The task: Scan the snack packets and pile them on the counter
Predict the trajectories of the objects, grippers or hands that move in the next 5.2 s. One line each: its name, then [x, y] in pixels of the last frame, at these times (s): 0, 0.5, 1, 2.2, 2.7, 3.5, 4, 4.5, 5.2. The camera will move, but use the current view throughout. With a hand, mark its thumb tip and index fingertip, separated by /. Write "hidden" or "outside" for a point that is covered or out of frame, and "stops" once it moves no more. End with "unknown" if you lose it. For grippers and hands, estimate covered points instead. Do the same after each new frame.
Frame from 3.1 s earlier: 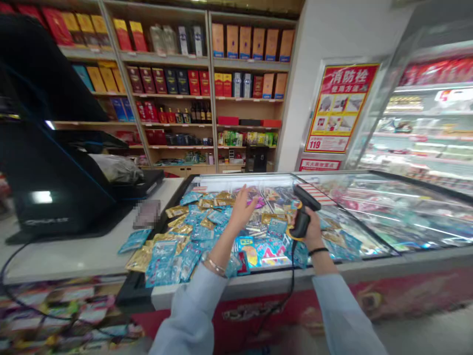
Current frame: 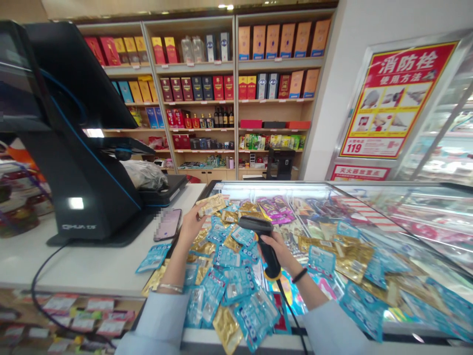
black barcode scanner: [265, 241] [316, 232] [469, 267] [469, 288] [364, 237] [259, 235] stops
gold snack packet: [212, 204] [230, 196] [324, 235] [315, 245] stops
blue snack packet: hidden hidden hidden hidden hidden [215, 224] [213, 228] [206, 207] [205, 207]
left hand: [206, 216]/[207, 203] [231, 210]/[227, 193] [333, 250]/[334, 235] [355, 266]/[333, 244] [257, 210]/[250, 201] [219, 233]/[208, 231] [212, 226]/[205, 227] [205, 211]/[197, 215] [204, 211]/[196, 216]
right hand: [260, 236]/[259, 241] [317, 225]/[308, 235] outside/[449, 258] outside/[452, 275] [370, 233]/[351, 232] [256, 228]/[253, 234] [259, 227]/[254, 232] [255, 233]/[253, 241] [256, 232]/[254, 240]

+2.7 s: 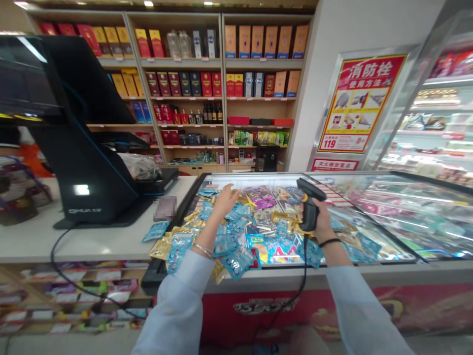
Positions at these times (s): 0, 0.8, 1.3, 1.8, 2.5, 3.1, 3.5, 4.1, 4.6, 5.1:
black barcode scanner: [310, 202] [241, 210] [242, 208] [240, 211] [241, 210] [256, 206] [329, 217] [351, 226] [370, 233] [374, 237]
blue snack packet: hidden [206, 206] [205, 209] [198, 191] [198, 191] [200, 189] [258, 196] [294, 219] stops
left hand: [239, 190]/[235, 185] [210, 213]/[200, 212] [204, 207]/[198, 208] [198, 194]/[191, 198] [197, 194]/[190, 199] [199, 196]/[195, 187] [252, 203]/[259, 200] [301, 226]/[296, 216] [302, 227]/[294, 215] [290, 220]/[288, 211]
right hand: [312, 199]/[303, 200] [238, 204]/[237, 210] [240, 202]/[237, 207] [237, 206]/[236, 213] [238, 206]/[237, 213] [256, 200]/[252, 208] [331, 211]/[324, 216] unknown

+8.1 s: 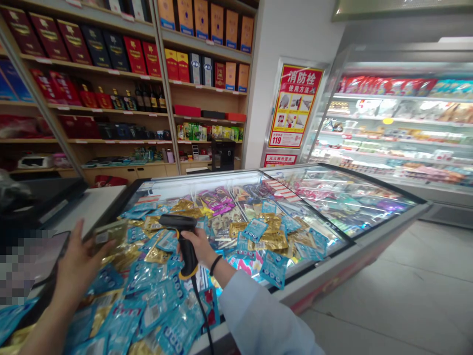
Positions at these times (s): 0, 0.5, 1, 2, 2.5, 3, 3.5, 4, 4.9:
black barcode scanner: [184, 240] [186, 237] [183, 241] [191, 235] [278, 225] [327, 230] [323, 233] [326, 234] [237, 219]
gold snack packet: [115, 243] [113, 229] [124, 231] [126, 235] [167, 220] [250, 214] [259, 222] stops
right hand: [182, 230]/[177, 237] [182, 232]/[179, 237] [179, 236]/[177, 244] [190, 226]/[188, 237] [280, 219]/[272, 225] [329, 224]/[320, 227] [330, 228]/[322, 228] [331, 227]/[321, 229] [239, 213]/[231, 218]

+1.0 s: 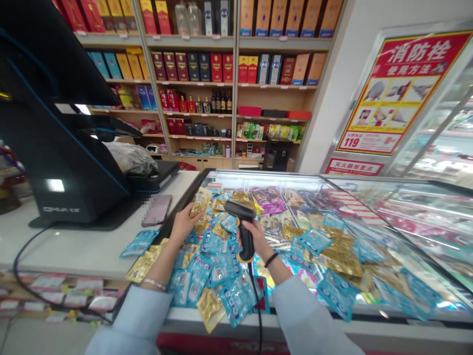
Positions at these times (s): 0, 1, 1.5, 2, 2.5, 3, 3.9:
black barcode scanner: [244, 226] [251, 223] [353, 244] [442, 280] [429, 282] [439, 284] [300, 222]
gold snack packet: [200, 204] [200, 208] [230, 205] [308, 221] [317, 234] [318, 235] [321, 237]
left hand: [202, 212]/[200, 207] [200, 212]/[198, 206] [228, 211]/[227, 202] [320, 233]/[313, 216] [326, 244]/[322, 233] [324, 243]/[322, 233] [243, 211]/[239, 203]
right hand: [242, 220]/[238, 226] [252, 215]/[248, 224] [359, 238]/[344, 241] [452, 273]/[428, 271] [449, 279]/[428, 274] [453, 278]/[428, 274] [306, 216]/[293, 219]

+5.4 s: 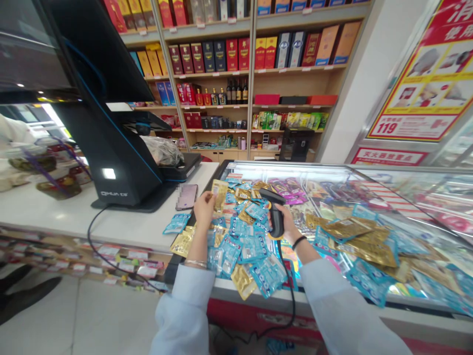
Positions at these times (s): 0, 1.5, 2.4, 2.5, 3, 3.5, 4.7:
black barcode scanner: [275, 211] [275, 211] [326, 212] [351, 216] outside outside [436, 231]
gold snack packet: [219, 194] [221, 187] [234, 183] [259, 180] [352, 225] [360, 229] [359, 232]
left hand: [216, 195]/[215, 196] [217, 191]/[211, 182] [231, 186]/[225, 175] [255, 183]/[250, 170] [346, 227]/[337, 210] [361, 236]/[348, 224] [305, 194]/[306, 187]
right hand: [274, 204]/[268, 209] [273, 208]/[271, 213] [328, 205]/[319, 210] [355, 209]/[343, 212] outside outside/[471, 257] [446, 227]/[422, 224]

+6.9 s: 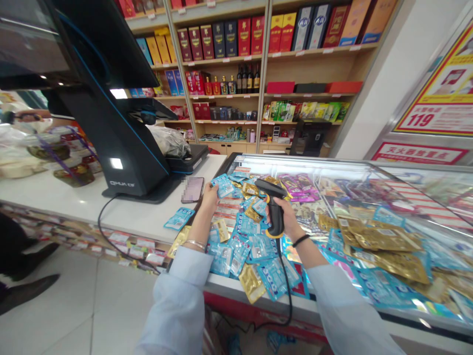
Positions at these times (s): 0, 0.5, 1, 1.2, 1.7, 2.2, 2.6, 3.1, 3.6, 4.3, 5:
black barcode scanner: [273, 204] [271, 207] [271, 207] [271, 208] [272, 210] [349, 211] outside outside outside outside [304, 204]
blue snack packet: [222, 185] [220, 178] [223, 178] [223, 178] [222, 178] [243, 181] [374, 248] [375, 239] [376, 239] [372, 241] [372, 241]
left hand: [220, 182]/[215, 182] [221, 177]/[214, 170] [221, 178]/[216, 168] [220, 178]/[216, 168] [220, 176]/[215, 167] [241, 180]/[240, 168] [360, 238]/[358, 219] [369, 230]/[360, 215] [372, 229]/[361, 218] [355, 198]/[355, 196] [219, 179]/[222, 181]
right hand: [273, 198]/[267, 205] [266, 203]/[269, 209] [267, 204]/[268, 212] [266, 204]/[267, 213] [266, 203]/[267, 210] [353, 202]/[337, 206] outside outside outside outside [305, 197]/[297, 203]

